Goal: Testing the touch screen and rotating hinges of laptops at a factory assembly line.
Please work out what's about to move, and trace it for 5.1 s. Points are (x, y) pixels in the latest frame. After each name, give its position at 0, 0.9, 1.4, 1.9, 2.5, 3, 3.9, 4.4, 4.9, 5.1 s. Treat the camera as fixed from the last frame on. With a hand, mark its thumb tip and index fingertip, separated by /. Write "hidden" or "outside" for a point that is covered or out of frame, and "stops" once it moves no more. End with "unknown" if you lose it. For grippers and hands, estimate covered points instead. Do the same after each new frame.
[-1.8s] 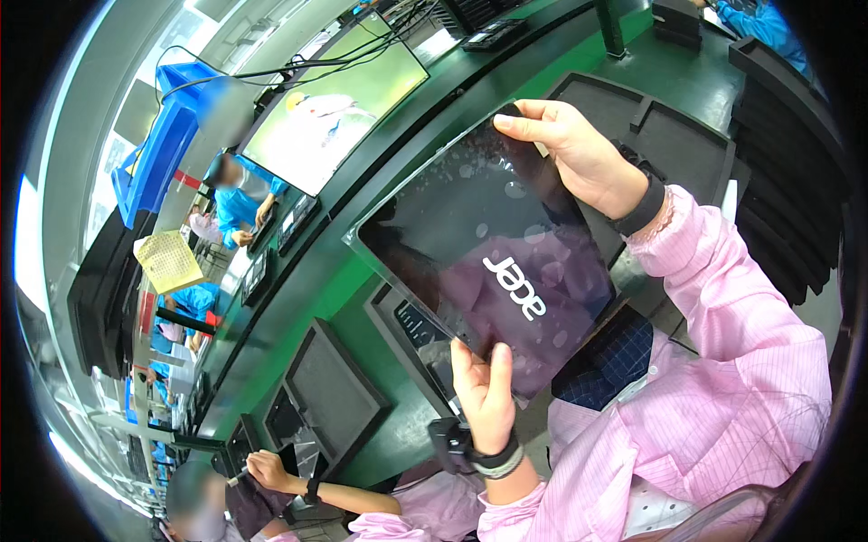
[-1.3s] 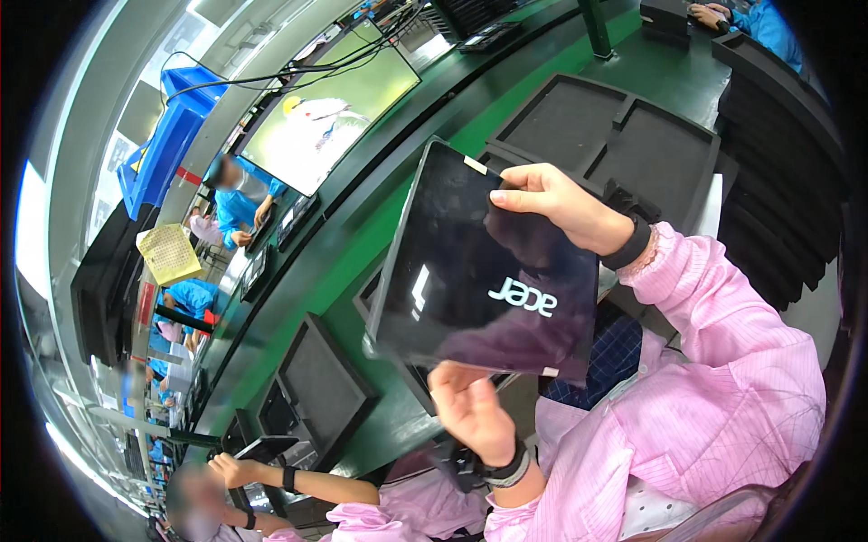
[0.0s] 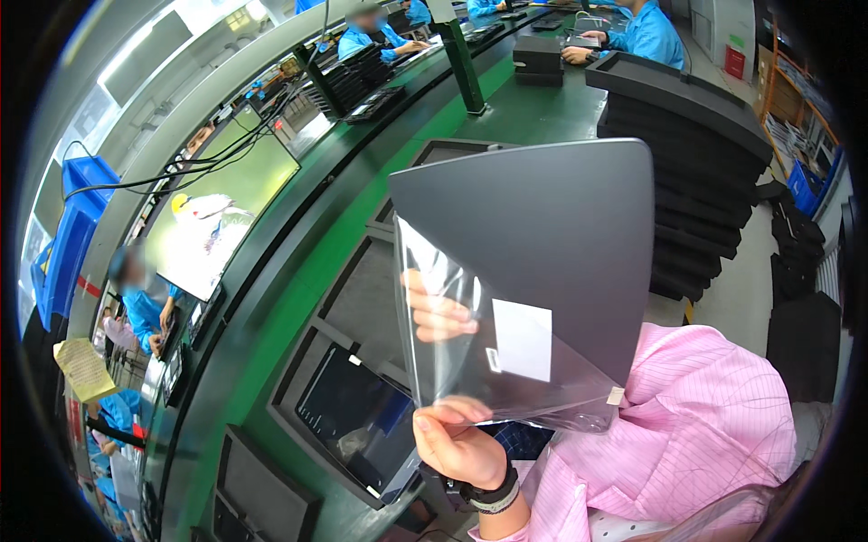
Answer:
Acer tablet in clear protective film: (529, 278) (441, 365) (397, 354) (421, 372) (457, 387) (453, 387) (341, 445) (349, 494) (340, 482) (340, 481)
left hand: (413, 419)/(455, 421) (346, 487)/(388, 485) (452, 436)/(403, 416) (457, 454)/(388, 437) (476, 474)/(407, 447) (475, 462)/(388, 442) (337, 489)/(334, 459) (375, 462)/(385, 464) (395, 452)/(396, 462) (401, 448)/(404, 467)
right hand: (471, 254)/(451, 295) (433, 294)/(427, 298) (424, 283)/(417, 297) (437, 250)/(430, 275) (475, 275)/(465, 273) (440, 201)/(424, 213) (445, 405)/(406, 397) (437, 459)/(446, 457) (395, 405)/(405, 408) (385, 382)/(395, 388)

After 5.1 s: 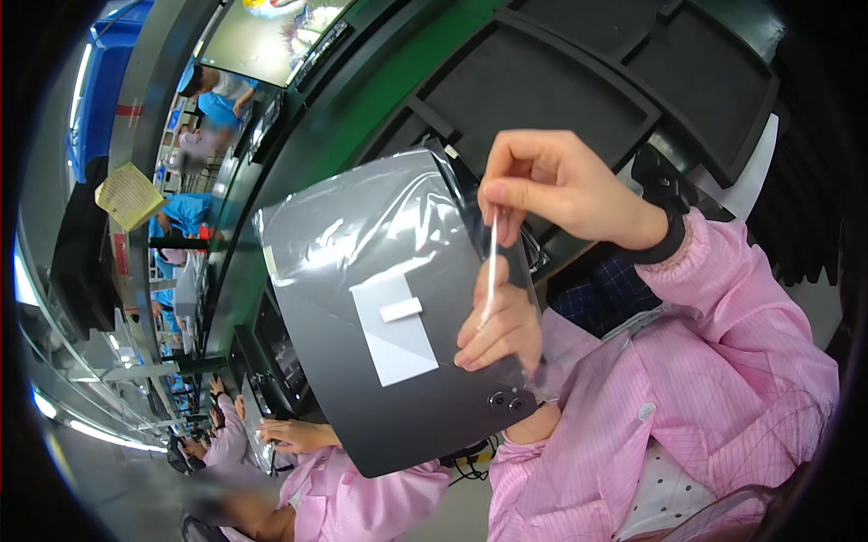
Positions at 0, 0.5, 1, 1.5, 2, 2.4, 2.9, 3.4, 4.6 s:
Acer tablet in clear protective film: (391, 309) (395, 323) (400, 318) (452, 231) (439, 204) (479, 201) (568, 153) (575, 143) (566, 142)
left hand: (477, 280)/(472, 305) (470, 280)/(466, 302) (476, 279)/(470, 302) (409, 303)/(429, 261) (405, 303)/(419, 257) (435, 257)/(436, 229) (531, 151)/(534, 136) (535, 169)/(496, 149) (363, 375)/(350, 350)
right hand: (489, 190)/(499, 202) (482, 159)/(493, 174) (485, 143)/(491, 164) (560, 99)/(563, 117) (580, 147)/(522, 194) (667, 154)/(613, 151) (681, 130)/(655, 110) (667, 109)/(651, 93) (605, 105)/(546, 66)

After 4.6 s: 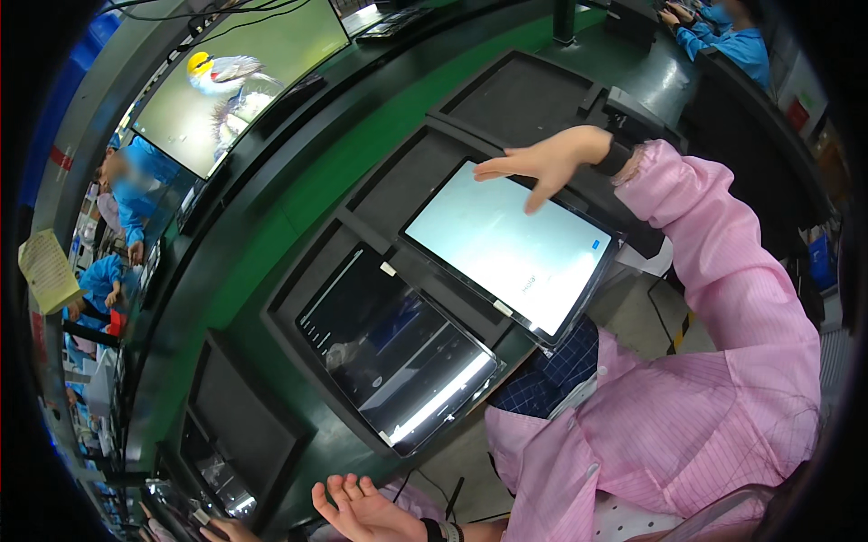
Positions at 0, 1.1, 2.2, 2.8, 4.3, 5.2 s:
left hand: (336, 509)/(314, 486) (361, 467)/(335, 452) (353, 440)/(341, 426) (349, 445)/(339, 431) (359, 455)/(340, 434) (359, 454)/(341, 432)
right hand: (539, 205)/(481, 171) (566, 287)/(526, 193) (606, 264)/(531, 176) (481, 238)/(420, 205) (596, 225)/(583, 187) (501, 170)/(479, 162)

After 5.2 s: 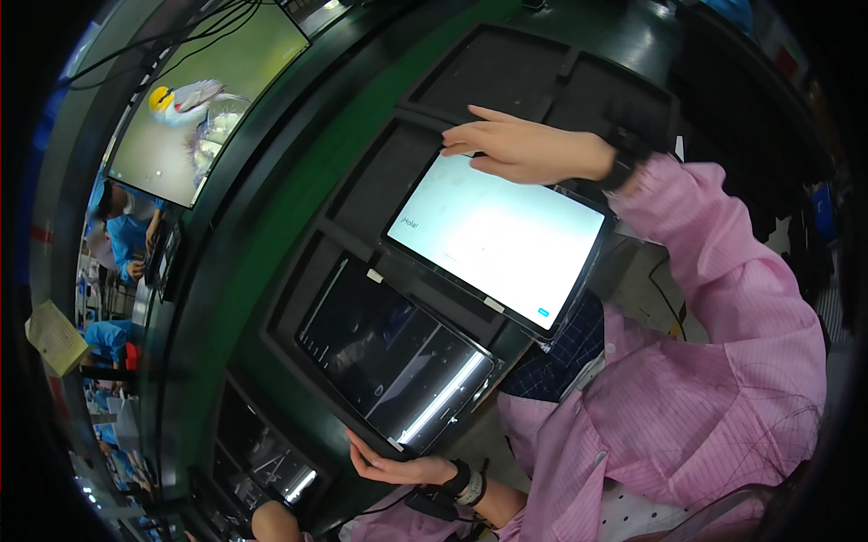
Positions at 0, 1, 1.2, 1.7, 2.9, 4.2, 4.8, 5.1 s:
Acer tablet in clear protective film: (495, 240) (495, 240) (495, 240) (495, 240) (489, 231) (480, 230) (479, 226) (468, 226)
right hand: (477, 160)/(453, 153) (547, 305)/(453, 245) (500, 289)/(422, 241) (431, 223)/(389, 225) (584, 267)/(557, 171) (565, 263)/(569, 187) stops

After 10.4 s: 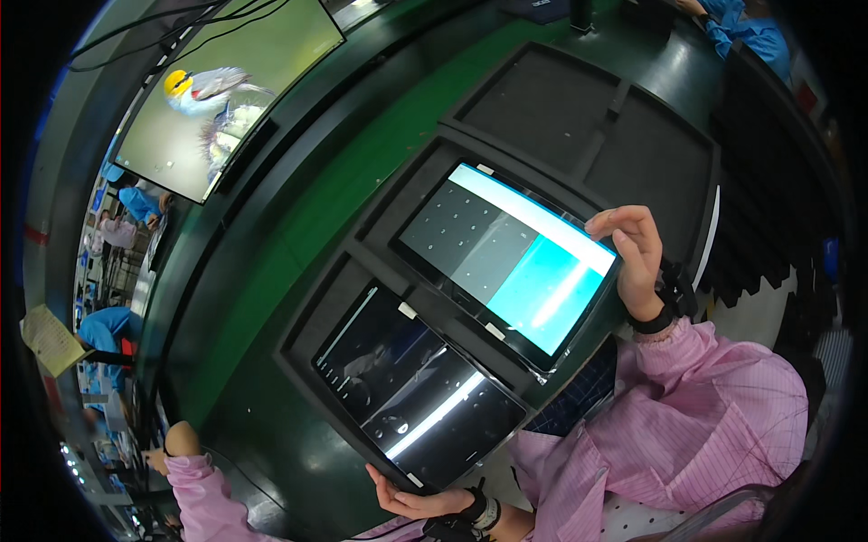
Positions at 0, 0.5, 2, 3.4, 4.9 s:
right hand: (619, 232)/(612, 216) (614, 234)/(608, 217) (589, 328)/(572, 322) (490, 188)/(468, 185) (595, 324)/(581, 319)

